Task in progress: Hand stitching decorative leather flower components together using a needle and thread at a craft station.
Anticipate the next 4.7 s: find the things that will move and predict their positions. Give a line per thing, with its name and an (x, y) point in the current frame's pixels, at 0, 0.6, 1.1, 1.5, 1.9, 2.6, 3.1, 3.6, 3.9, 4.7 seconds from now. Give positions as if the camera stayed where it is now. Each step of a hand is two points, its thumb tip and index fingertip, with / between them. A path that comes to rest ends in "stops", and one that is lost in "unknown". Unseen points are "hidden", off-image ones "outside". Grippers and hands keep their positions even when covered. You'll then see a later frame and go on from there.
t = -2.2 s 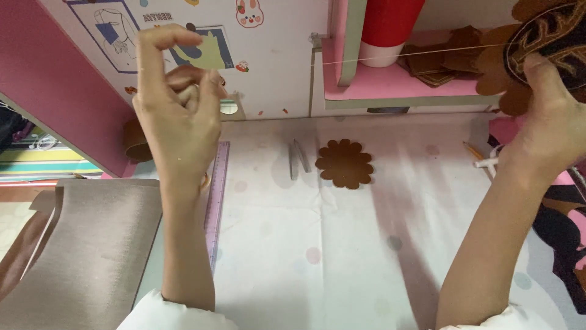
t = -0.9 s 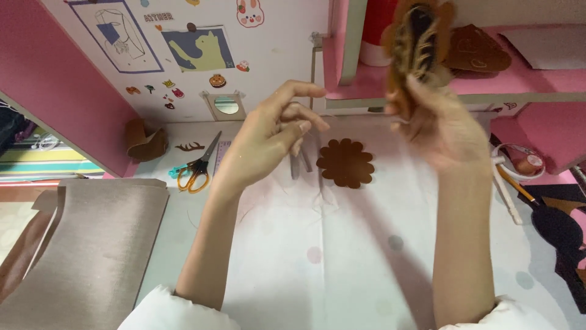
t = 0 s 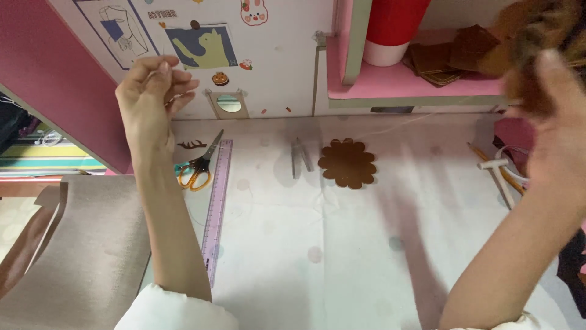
brown leather flower with black embroidered center: (545, 50) (382, 69) (380, 72) (373, 83) (345, 85) (363, 72) (537, 43) (578, 52) (442, 51) (392, 64)
sewing needle with tan thread: (168, 62) (345, 112) (347, 111) (342, 112) (338, 107) (214, 68) (129, 41) (49, 53) (122, 67) (371, 115)
left hand: (167, 67)/(179, 63) (327, 120)/(341, 112) (324, 123)/(338, 119) (322, 124)/(337, 120) (331, 115)/(333, 113) (313, 103)/(328, 100) (133, 54)/(134, 41) (64, 83)/(61, 50) (258, 107)/(270, 72) (352, 121)/(371, 110)
right hand: (531, 73)/(539, 52) (372, 101)/(392, 118) (369, 103)/(383, 107) (364, 105)/(379, 111) (350, 109)/(356, 111) (347, 104)/(344, 102) (518, 71)/(499, 60) (565, 73)/(558, 47) (438, 81)/(415, 74) (386, 93)/(367, 98)

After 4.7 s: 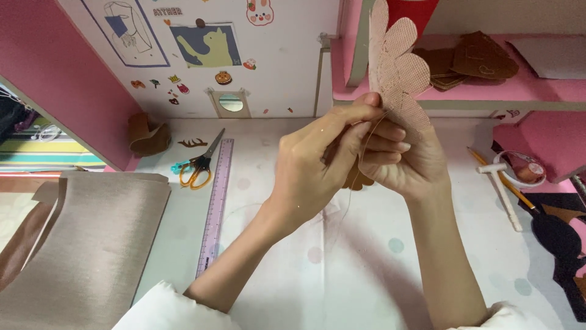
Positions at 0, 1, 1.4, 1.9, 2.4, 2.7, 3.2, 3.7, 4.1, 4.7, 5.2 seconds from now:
brown leather flower with black embroidered center: (397, 69) (391, 72) (388, 71) (366, 81) (363, 78) (365, 79) (545, 50) (581, 44) (424, 54) (375, 78) (384, 69)
sewing needle with tan thread: (377, 119) (353, 116) (358, 120) (355, 117) (353, 114) (348, 112) (166, 52) (277, 83) (342, 101) (360, 109) (358, 112)
left hand: (358, 124)/(377, 114) (340, 121)/(335, 132) (346, 123)/(336, 136) (319, 105)/(331, 95) (351, 117)/(351, 107) (331, 106)/(334, 117) (159, 60)/(182, 63) (39, 92)/(43, 76) (335, 105)/(334, 101) (351, 118)/(355, 110) (347, 118)/(352, 117)
right hand: (390, 97)/(371, 101) (382, 99)/(384, 107) (381, 96)/(383, 107) (360, 101)/(364, 103) (354, 103)/(360, 104) (355, 99)/(363, 107) (531, 51)/(574, 55) (566, 61)/(569, 68) (411, 91)/(398, 90) (369, 109)/(359, 112) (369, 100)/(365, 122)

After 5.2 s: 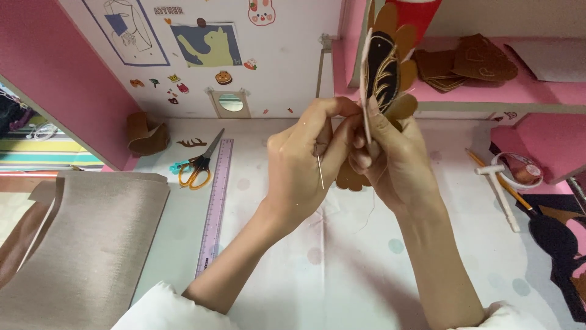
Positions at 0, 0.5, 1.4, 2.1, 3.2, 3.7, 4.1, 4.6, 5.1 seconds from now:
brown leather flower with black embroidered center: (385, 72) (380, 80) (374, 85) (394, 82) hidden (347, 175) (342, 172) (343, 177) (334, 182)
sewing needle with tan thread: (358, 114) (348, 112) (355, 112) (292, 84) (143, 85) (283, 166) (329, 191) stops
left hand: (347, 120)/(352, 119) (344, 124)/(338, 122) (346, 118)/(351, 115) (289, 88)/(290, 92) (132, 89)/(149, 78) (273, 175)/(279, 170) (322, 195)/(324, 192) (321, 199)/(327, 196) (320, 202)/(323, 200)
right hand: (369, 102)/(364, 124) (366, 104)/(359, 116) (359, 118)/(359, 127) (379, 106)/(374, 102) (546, 139)/(545, 133) (343, 194)/(349, 185) (338, 190)/(339, 190) (340, 193)/(338, 198) (341, 195)/(343, 191)

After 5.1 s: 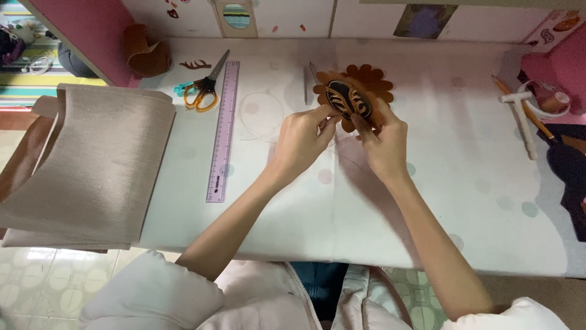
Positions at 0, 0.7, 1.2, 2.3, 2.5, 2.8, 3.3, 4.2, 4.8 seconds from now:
brown leather flower with black embroidered center: (348, 101) (359, 97) (373, 96) (411, 77) (384, 89) (376, 90) (380, 90) (365, 95) (366, 104)
sewing needle with tan thread: (341, 116) hidden hidden (350, 112) (360, 109) (361, 118) (364, 117) (356, 121) (351, 123)
left hand: (331, 123)/(335, 121) (329, 113)/(333, 115) (299, 101)/(304, 97) (339, 109)/(348, 107) (336, 119)/(357, 111) (353, 120)/(362, 114) (353, 118)/(368, 112) (336, 119)/(347, 121) (348, 123)/(344, 126)
right hand: (355, 115)/(357, 111) (352, 112)/(348, 113) (360, 114)/(355, 111) (406, 107)/(396, 97) (383, 110)/(370, 105) (372, 124)/(364, 116) (374, 124)/(365, 111) (356, 124)/(358, 127) (368, 103)/(361, 128)

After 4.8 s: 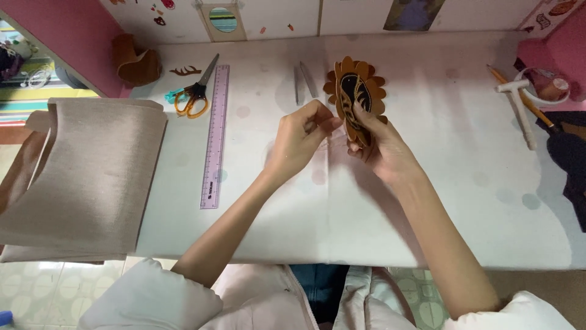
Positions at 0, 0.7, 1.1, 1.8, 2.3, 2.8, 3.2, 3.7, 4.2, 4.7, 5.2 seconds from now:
brown leather flower with black embroidered center: (353, 101) (345, 101) (353, 106) (392, 86) (358, 103) (356, 105) (469, 73) (388, 83) (364, 92) (343, 101) (364, 89)
sewing needle with tan thread: (341, 120) (334, 119) hidden hidden (339, 112) (262, 81) (204, 59) (245, 72) (310, 98) (306, 103) (301, 108)
left hand: (337, 121)/(333, 124) (330, 121)/(330, 123) (340, 130)/(344, 132) (278, 76)/(343, 97) (335, 118)/(336, 112) (312, 104)/(313, 105) (204, 61)/(204, 61) (245, 76)/(245, 83) (305, 99)/(315, 101) (333, 126)/(328, 131) (293, 115)/(300, 115)
right hand: (354, 100)/(350, 125) (370, 107)/(347, 115) (350, 108)/(351, 124) (391, 88)/(382, 104) (348, 108)/(358, 128) (349, 114)/(356, 124) (456, 73)/(476, 85) (390, 90)/(376, 95) (367, 110)/(353, 109) (344, 114)/(339, 129) (363, 101)/(356, 124)

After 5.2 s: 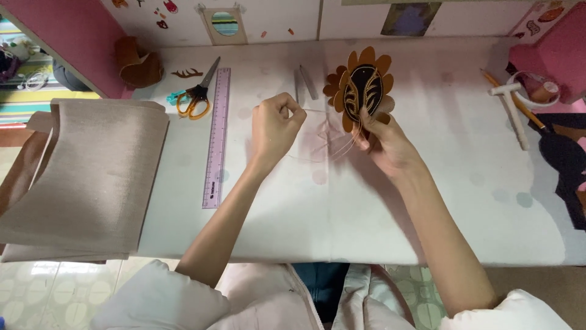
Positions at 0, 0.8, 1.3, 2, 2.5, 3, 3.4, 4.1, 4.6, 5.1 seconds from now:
brown leather flower with black embroidered center: (364, 92) (543, 88) (563, 111) (367, 89) (363, 89) (360, 91) (354, 97) (349, 97) (325, 115) (351, 93)
sewing needle with tan thread: (303, 110) (241, 67) (154, 60) (319, 97) (322, 99) (326, 104) (340, 121) (338, 121) hidden hidden
left hand: (295, 117)/(302, 117) (237, 73)/(247, 72) (147, 66)/(169, 60) (307, 102)/(320, 95) (315, 103)/(325, 101) (323, 113)/(332, 106) (334, 125)/(336, 122) (332, 128)/(333, 126) (326, 129)/(327, 132) (320, 119)/(330, 120)
right hand: (363, 104)/(357, 126) (526, 93)/(527, 114) (563, 106)/(560, 116) (363, 106)/(364, 111) (360, 112)/(360, 117) (355, 115)/(356, 119) (350, 120)/(348, 123) (349, 122)/(347, 126) (340, 130)/(338, 125) (344, 115)/(350, 122)

